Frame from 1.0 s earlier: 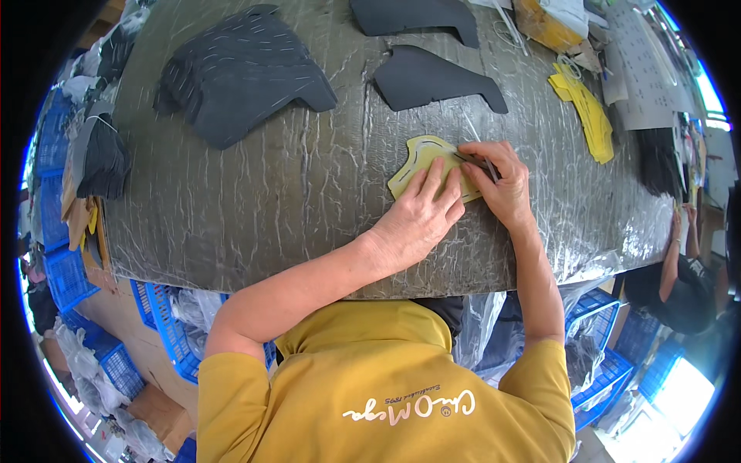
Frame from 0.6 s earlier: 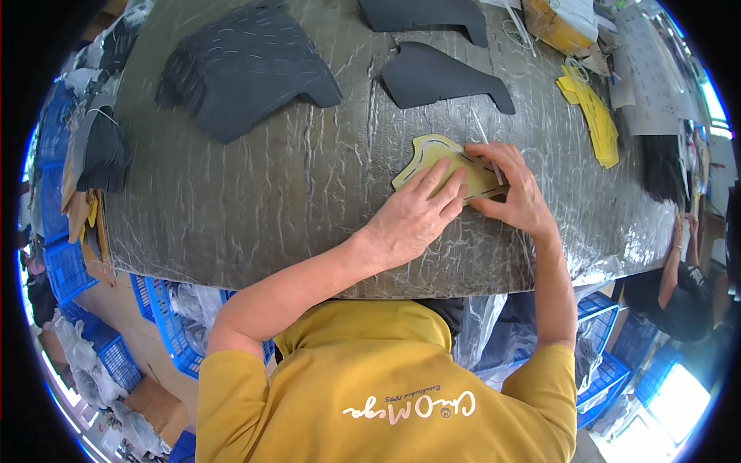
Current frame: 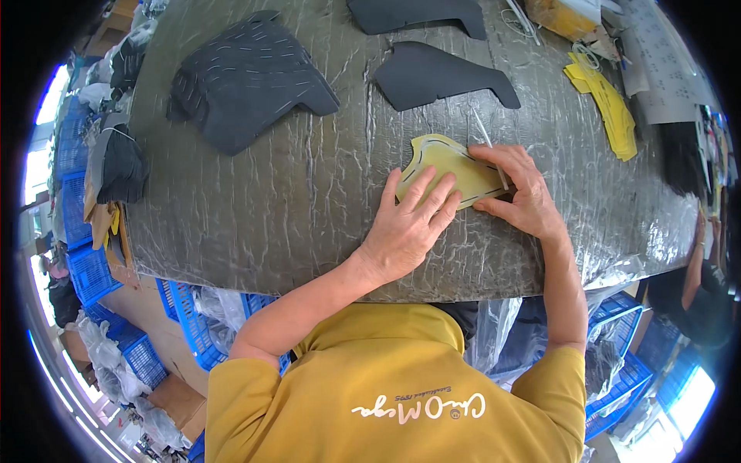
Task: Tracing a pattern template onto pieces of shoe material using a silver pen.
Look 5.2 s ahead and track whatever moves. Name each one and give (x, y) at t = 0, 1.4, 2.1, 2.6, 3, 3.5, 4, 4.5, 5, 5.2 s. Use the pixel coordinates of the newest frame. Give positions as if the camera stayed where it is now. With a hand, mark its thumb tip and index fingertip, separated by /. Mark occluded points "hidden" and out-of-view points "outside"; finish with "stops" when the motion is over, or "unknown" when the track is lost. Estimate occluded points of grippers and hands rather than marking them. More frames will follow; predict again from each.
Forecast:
silver pen: (490, 146) (510, 159) (458, 172) (437, 167) (455, 144) (459, 139) (478, 136) (504, 153) (529, 168) (540, 170)
left hand: (427, 221)/(454, 194) (435, 217)/(458, 192) (439, 221)/(454, 194) (442, 222)/(460, 196) (443, 223)/(456, 197) (441, 222)/(452, 196) (437, 220)/(456, 192) (432, 216)/(456, 190) (428, 213)/(454, 190) (426, 213)/(454, 190)
right hand: (478, 205)/(475, 150) (495, 191)/(495, 133) (454, 175)/(450, 171) (431, 166)/(437, 166) (444, 146)/(446, 146) (447, 141)/(448, 140) (462, 133)/(463, 135) (488, 148)/(491, 150) (516, 160)/(515, 162) (525, 163)/(524, 165)

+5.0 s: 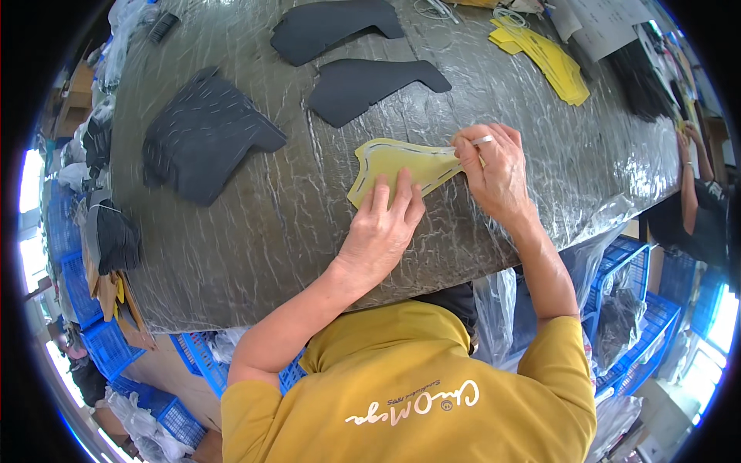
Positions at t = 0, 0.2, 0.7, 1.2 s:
silver pen: (475, 142) (487, 141) (498, 144) (508, 132)
right hand: (459, 139)/(459, 141) (469, 139)/(469, 141) (483, 140)/(482, 142) (504, 130)/(503, 130)

